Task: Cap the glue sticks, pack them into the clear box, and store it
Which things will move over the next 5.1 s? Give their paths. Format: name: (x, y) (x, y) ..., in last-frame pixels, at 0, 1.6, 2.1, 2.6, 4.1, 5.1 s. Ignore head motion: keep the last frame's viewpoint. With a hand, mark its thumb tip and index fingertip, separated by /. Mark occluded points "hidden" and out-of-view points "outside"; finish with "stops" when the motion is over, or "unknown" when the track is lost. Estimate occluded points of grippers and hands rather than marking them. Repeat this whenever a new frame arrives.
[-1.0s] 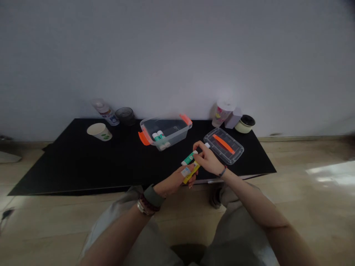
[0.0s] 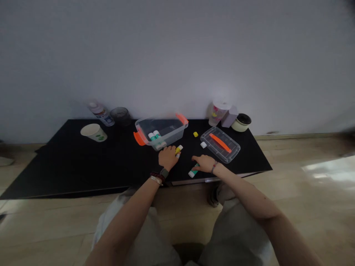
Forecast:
green glue stick: (195, 169) (190, 151) stops
green glue stick: (159, 138) (159, 138) (157, 136) (159, 119) (171, 174) (213, 155)
white cap: (156, 133) (156, 133) (155, 133) (155, 115) (225, 130) (177, 149)
left hand: (179, 153)/(175, 151) (168, 159)/(167, 156) (168, 162)/(168, 160) (170, 155)/(168, 150) (173, 161)/(172, 177) (177, 167)/(179, 160)
right hand: (192, 170)/(193, 161) (161, 136)/(161, 134) (160, 140)/(160, 139) (150, 125)/(153, 122) (209, 130)/(210, 138) (207, 158)/(212, 156)

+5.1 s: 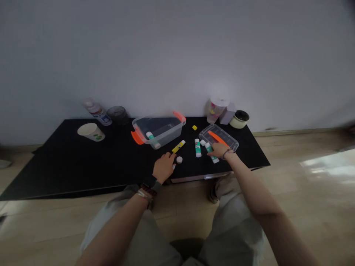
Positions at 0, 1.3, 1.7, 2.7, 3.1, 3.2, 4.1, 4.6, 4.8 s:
green glue stick: (211, 152) (203, 156) stops
green glue stick: (153, 140) hidden hidden (187, 197) (180, 158) (180, 157) (184, 148) stops
white cap: (149, 134) hidden hidden (229, 126) (196, 138) stops
left hand: (176, 164)/(177, 157) (167, 156)/(166, 154) (164, 150)/(165, 149) (187, 171)/(191, 181) (181, 162)/(178, 161) (181, 161)/(177, 159) (185, 153)/(182, 145) (180, 165)/(180, 165) unknown

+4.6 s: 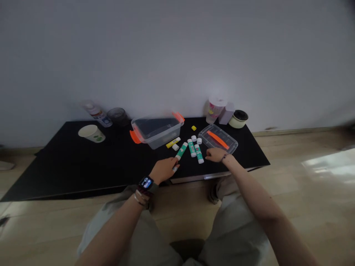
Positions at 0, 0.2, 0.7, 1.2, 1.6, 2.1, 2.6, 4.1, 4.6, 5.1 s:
green glue stick: (199, 154) (199, 154) (199, 154) (199, 154) (199, 154) (199, 154) (199, 154) (177, 159) (181, 161) (182, 162)
white cap: (199, 140) (199, 140) (199, 140) (199, 140) (199, 140) hidden hidden (200, 141) (194, 144) (189, 154)
right hand: (206, 158)/(207, 157) (205, 172)/(206, 172) (220, 118)/(212, 149) (207, 133)/(204, 149) (209, 131)/(205, 148) (207, 129)/(204, 146) (202, 131)/(204, 146) (200, 143)/(200, 137) (191, 147)/(195, 144) (187, 151)/(191, 151)

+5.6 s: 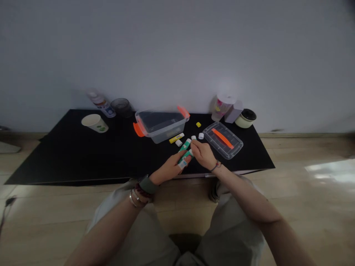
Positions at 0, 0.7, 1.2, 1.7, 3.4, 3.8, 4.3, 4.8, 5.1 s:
green glue stick: (194, 139) (194, 139) (194, 139) (194, 139) (194, 139) (194, 139) (194, 139) (197, 139) (202, 135)
green glue stick: (186, 159) (187, 164) (188, 158) (188, 157) hidden (157, 136) stops
white cap: (192, 152) (193, 156) hidden hidden hidden hidden (154, 128) stops
right hand: (191, 145)/(194, 152) (190, 148)/(194, 154) (188, 148)/(193, 154) (189, 148)/(192, 153) (188, 152)/(188, 150) (189, 151)/(190, 149) (199, 145)/(203, 145) (196, 143)/(198, 147) (197, 140)/(198, 140)

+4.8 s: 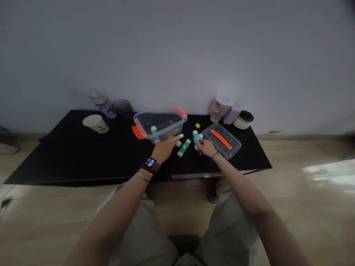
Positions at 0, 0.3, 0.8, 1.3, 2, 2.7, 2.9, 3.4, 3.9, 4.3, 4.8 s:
green glue stick: (196, 140) (202, 135) (199, 145) (193, 153) (184, 158) (181, 157) (179, 154) (182, 158) (183, 155) (182, 161) (172, 132)
white cap: (179, 143) (180, 144) (183, 145) (184, 153) (178, 157) (176, 155) (174, 151) (177, 152) (178, 151) (175, 152) (165, 119)
left hand: (171, 147)/(179, 140) (178, 144)/(182, 142) (183, 148)/(183, 143) (187, 151)/(188, 151) (181, 141)/(189, 144) (180, 139)/(185, 142) (177, 136)/(176, 139) (185, 141)/(185, 140) (185, 142)/(183, 143) (183, 143)/(183, 141) (175, 129)/(167, 116)
right hand: (195, 144)/(197, 148) (196, 141)/(197, 141) (195, 150)/(198, 148) (193, 157)/(194, 152) (185, 160)/(185, 159) (180, 160)/(182, 156) (178, 157)/(181, 155) (173, 167)/(179, 166) (178, 161)/(181, 159) (173, 169)/(178, 167) (177, 157)/(179, 149)

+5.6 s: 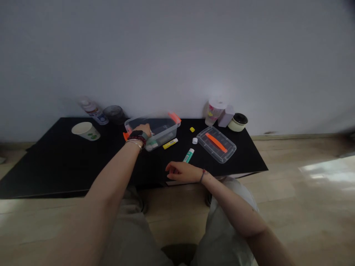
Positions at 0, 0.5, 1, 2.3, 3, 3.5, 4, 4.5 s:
green glue stick: (152, 142) (143, 145) stops
green glue stick: (189, 156) (189, 156) (187, 159) (169, 159) (167, 165) (169, 169) (173, 149) (173, 165)
white cap: (195, 140) (195, 140) (195, 140) (194, 143) (179, 150) (179, 158) (167, 141) (165, 162)
right hand: (168, 178)/(166, 174) (176, 168)/(176, 166) (182, 162)/(184, 158) (192, 147)/(193, 144) (177, 152)/(184, 147) (176, 156)/(181, 154) (172, 156)/(173, 149) (175, 168)/(177, 160)

